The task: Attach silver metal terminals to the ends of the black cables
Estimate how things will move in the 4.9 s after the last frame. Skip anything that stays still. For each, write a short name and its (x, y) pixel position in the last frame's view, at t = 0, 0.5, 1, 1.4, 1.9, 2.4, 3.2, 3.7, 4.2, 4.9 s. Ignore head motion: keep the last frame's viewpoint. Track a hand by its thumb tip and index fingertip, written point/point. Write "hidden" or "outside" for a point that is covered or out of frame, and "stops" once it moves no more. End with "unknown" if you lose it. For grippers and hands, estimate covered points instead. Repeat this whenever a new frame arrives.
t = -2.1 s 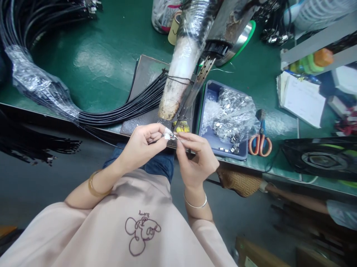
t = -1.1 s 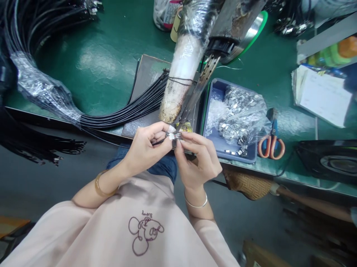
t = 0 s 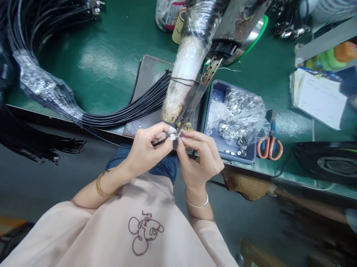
silver metal terminal: (178, 135) (177, 138) (177, 149) (177, 180) (180, 145) (180, 143) (178, 145) (178, 141) (177, 135) (177, 139)
left hand: (171, 138)/(172, 141) (172, 140)/(171, 142) (177, 152)/(165, 163) (172, 183)/(170, 186) (173, 153)/(174, 154) (167, 148)/(164, 156) (169, 150)/(164, 159) (174, 145)/(171, 146) (171, 136)/(171, 141) (170, 139)/(171, 146)
right hand: (180, 138)/(179, 143) (181, 142)/(181, 146) (180, 146)/(181, 151) (233, 140)/(223, 145) (223, 138)/(224, 142) (183, 146)/(185, 146) (178, 147)/(176, 149) (187, 148)/(189, 149) (180, 140)/(178, 146) (178, 144)/(178, 152)

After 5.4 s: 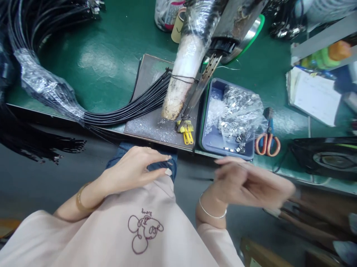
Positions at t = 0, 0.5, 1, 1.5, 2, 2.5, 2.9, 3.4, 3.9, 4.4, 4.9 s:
plastic-wrapped bundle of black cables: (52, 90) (52, 90) (52, 90) (67, 103) (43, 92) stops
silver metal terminal: hidden hidden hidden hidden hidden hidden (240, 143) (190, 141) (185, 141) (178, 140) (179, 146)
right hand: (221, 161)/(222, 161) (233, 135)/(238, 140) (238, 134)/(239, 137) (239, 141)/(240, 145) (230, 141)/(233, 144) (229, 138)/(232, 144) (241, 143)/(242, 150) (190, 144)/(193, 148) (186, 144)/(186, 147) (180, 142)/(177, 143) (179, 146)/(179, 150)

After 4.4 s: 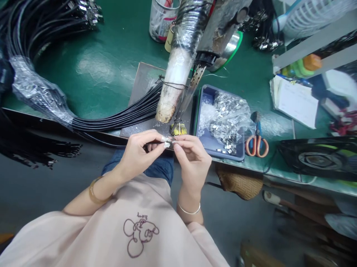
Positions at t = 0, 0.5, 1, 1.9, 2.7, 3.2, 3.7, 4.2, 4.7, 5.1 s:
silver metal terminal: (172, 142) (173, 148) (169, 146) (172, 139) (173, 134) (172, 135) (173, 134) (171, 136) (172, 142) (171, 137)
left hand: (167, 143)/(167, 148) (167, 148)/(167, 155) (170, 147)/(163, 151) (169, 140)/(167, 143) (169, 135)/(170, 137) (168, 137)/(169, 138) (168, 136)/(170, 139) (167, 138)/(168, 142) (167, 143)/(165, 155) (167, 139)/(167, 142)
right hand: (174, 144)/(172, 145) (174, 148)/(173, 152) (187, 145)/(183, 147) (174, 144)/(173, 149) (175, 140)/(173, 149) (173, 142)/(172, 149) (174, 141)/(173, 147) (174, 141)/(174, 146) (177, 141)/(177, 145) (174, 142)/(172, 146)

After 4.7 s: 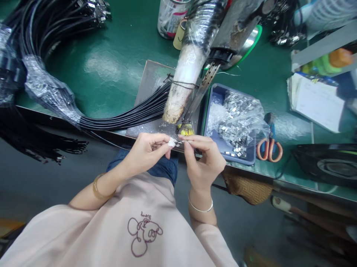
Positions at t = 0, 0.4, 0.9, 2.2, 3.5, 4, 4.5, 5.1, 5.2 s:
silver metal terminal: (178, 143) (177, 138) (180, 134) (188, 170) (179, 142) (179, 143) (177, 144) (181, 153) (178, 150)
left hand: (174, 144)/(171, 156) (173, 140)/(174, 143) (174, 136)/(175, 141) (175, 166)/(173, 177) (165, 147)/(168, 153) (164, 147)/(167, 153) (165, 146)/(169, 154) (174, 152)/(172, 161) (174, 152)/(171, 162)
right hand: (184, 142)/(184, 146) (181, 143)/(179, 147) (182, 139)/(179, 143) (243, 149)/(234, 150) (182, 146)/(181, 146) (182, 147)/(181, 146) (181, 147)/(180, 146) (185, 148)/(180, 148) (184, 150)/(180, 149)

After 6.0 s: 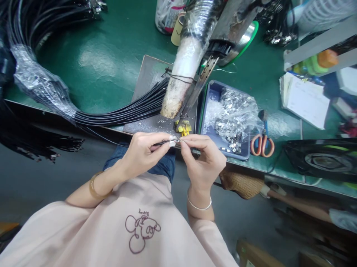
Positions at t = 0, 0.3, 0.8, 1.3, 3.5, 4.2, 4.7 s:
black cable: hidden hidden hidden hidden (107, 148) (111, 147) (112, 142)
silver metal terminal: (178, 139) (178, 136) (178, 129) (177, 133) hidden hidden hidden
left hand: (169, 142)/(175, 146) (169, 139)/(175, 141) (169, 132)/(175, 133) (168, 134)/(175, 138) (157, 179)/(160, 193) (170, 143)/(171, 147) (173, 143)/(172, 148)
right hand: (181, 142)/(180, 146) (181, 141)/(180, 144) (180, 135)/(179, 138) (179, 138)/(180, 142) unknown

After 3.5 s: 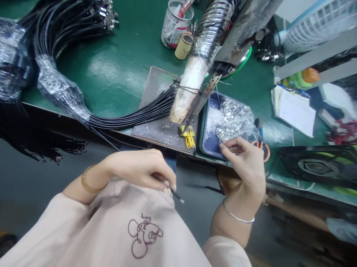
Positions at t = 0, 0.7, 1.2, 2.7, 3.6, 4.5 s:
black cable: (118, 149) (122, 148) (124, 143) (123, 143) (125, 140) (125, 141)
silver metal terminal: hidden (184, 143) (185, 144) (182, 140) (184, 133) (183, 134)
left hand: (166, 180)/(169, 193) (177, 146)/(178, 149) (180, 146)/(179, 150) (180, 143)/(177, 149) (180, 136)/(182, 139) (180, 138)/(181, 141)

